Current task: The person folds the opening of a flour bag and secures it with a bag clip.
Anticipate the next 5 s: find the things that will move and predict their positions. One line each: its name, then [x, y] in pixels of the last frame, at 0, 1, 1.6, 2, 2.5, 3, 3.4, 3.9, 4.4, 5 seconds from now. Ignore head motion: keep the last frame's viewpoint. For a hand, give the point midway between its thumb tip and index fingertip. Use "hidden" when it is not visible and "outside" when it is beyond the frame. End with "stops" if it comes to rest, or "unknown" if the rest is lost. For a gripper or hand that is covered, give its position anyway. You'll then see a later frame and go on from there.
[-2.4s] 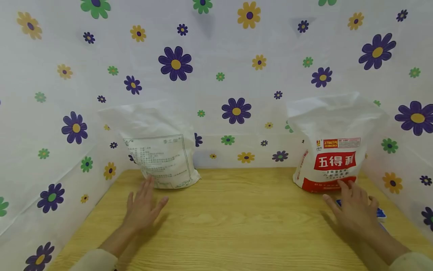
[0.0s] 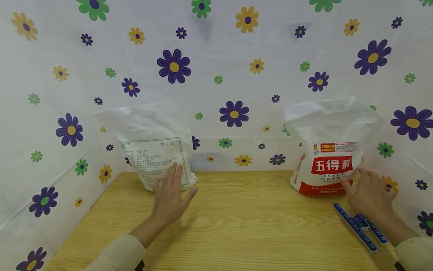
left hand: [185, 174] [193, 168] [199, 164] [207, 162] [218, 159] [225, 153] [229, 150] [238, 142] [253, 137] [260, 129]
right hand: [335, 171] [340, 166] [342, 164] [342, 162] [344, 161] [346, 161] [349, 160] [351, 157] [349, 157] [349, 153]

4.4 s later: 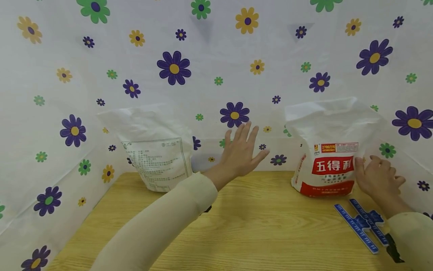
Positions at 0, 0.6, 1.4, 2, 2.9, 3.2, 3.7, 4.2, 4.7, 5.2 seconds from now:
white flour bag with red label: [332, 154] [332, 154] [332, 154] [332, 153] [329, 156] [323, 157] [319, 157] [315, 157] [310, 157] [305, 157]
left hand: [253, 137] [260, 130] [268, 122] [275, 124] [274, 128] [268, 131] [262, 131] [259, 131] [254, 131] [248, 130]
right hand: [351, 158] [350, 154] [346, 159] [343, 165] [339, 165] [334, 167] [329, 167] [327, 166] [322, 167] [318, 166]

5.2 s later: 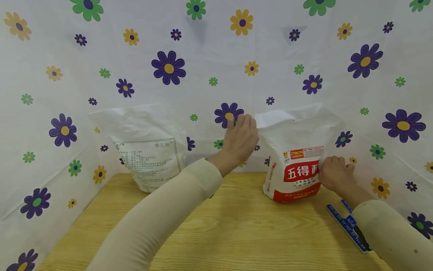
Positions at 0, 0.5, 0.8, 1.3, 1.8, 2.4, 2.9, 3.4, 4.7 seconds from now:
white flour bag with red label: [299, 158] [294, 158] [291, 158] [287, 158] [284, 157] [281, 157] [277, 157] [273, 157] [261, 157]
left hand: [243, 131] [238, 131] [235, 130] [231, 128] [228, 128] [225, 128] [221, 129] [217, 130] [206, 130]
right hand: [311, 167] [307, 167] [304, 167] [301, 167] [298, 167] [295, 166] [292, 167] [288, 167] [278, 167]

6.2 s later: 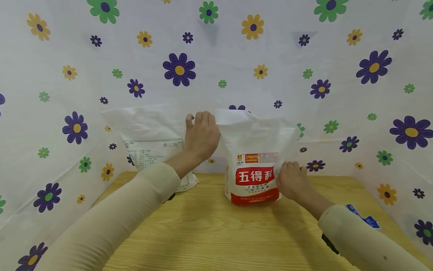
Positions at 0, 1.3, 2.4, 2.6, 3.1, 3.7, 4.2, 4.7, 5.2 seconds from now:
left hand: [206, 127] [193, 129] [213, 107] [218, 104] [225, 111] [223, 114] [221, 116] [220, 117] [226, 118]
right hand: [270, 171] [267, 179] [282, 129] [274, 127] [269, 132] [267, 134] [266, 137] [265, 141] [266, 140]

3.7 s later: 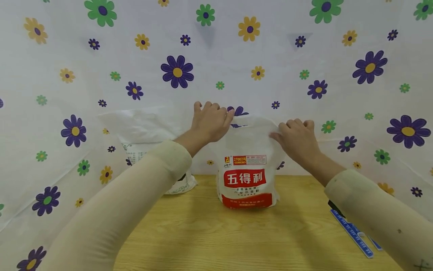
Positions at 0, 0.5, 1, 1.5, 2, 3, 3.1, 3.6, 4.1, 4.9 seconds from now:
white flour bag with red label: [246, 163] [246, 164] [246, 165] [246, 165] [246, 165] [245, 166] [245, 167] [245, 170] [242, 182] [243, 187]
left hand: [221, 115] [220, 117] [218, 118] [224, 119] [237, 123] [235, 133] [234, 134] [232, 135] [229, 144] [230, 147]
right hand: [265, 135] [264, 137] [263, 142] [264, 141] [261, 138] [247, 140] [247, 142] [248, 147] [247, 155] [261, 152]

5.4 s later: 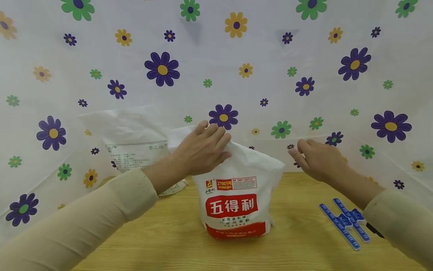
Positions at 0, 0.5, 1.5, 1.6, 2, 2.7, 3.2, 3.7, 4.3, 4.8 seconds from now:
blue bag clip: [340, 225] [340, 225] [340, 225] [334, 228] [330, 230] [326, 214] [318, 195] [314, 184] [302, 172] [293, 175]
right hand: [285, 153] [304, 172] [324, 205] [324, 207] [321, 210] [310, 188] [309, 180] [304, 165] [296, 157] [287, 158]

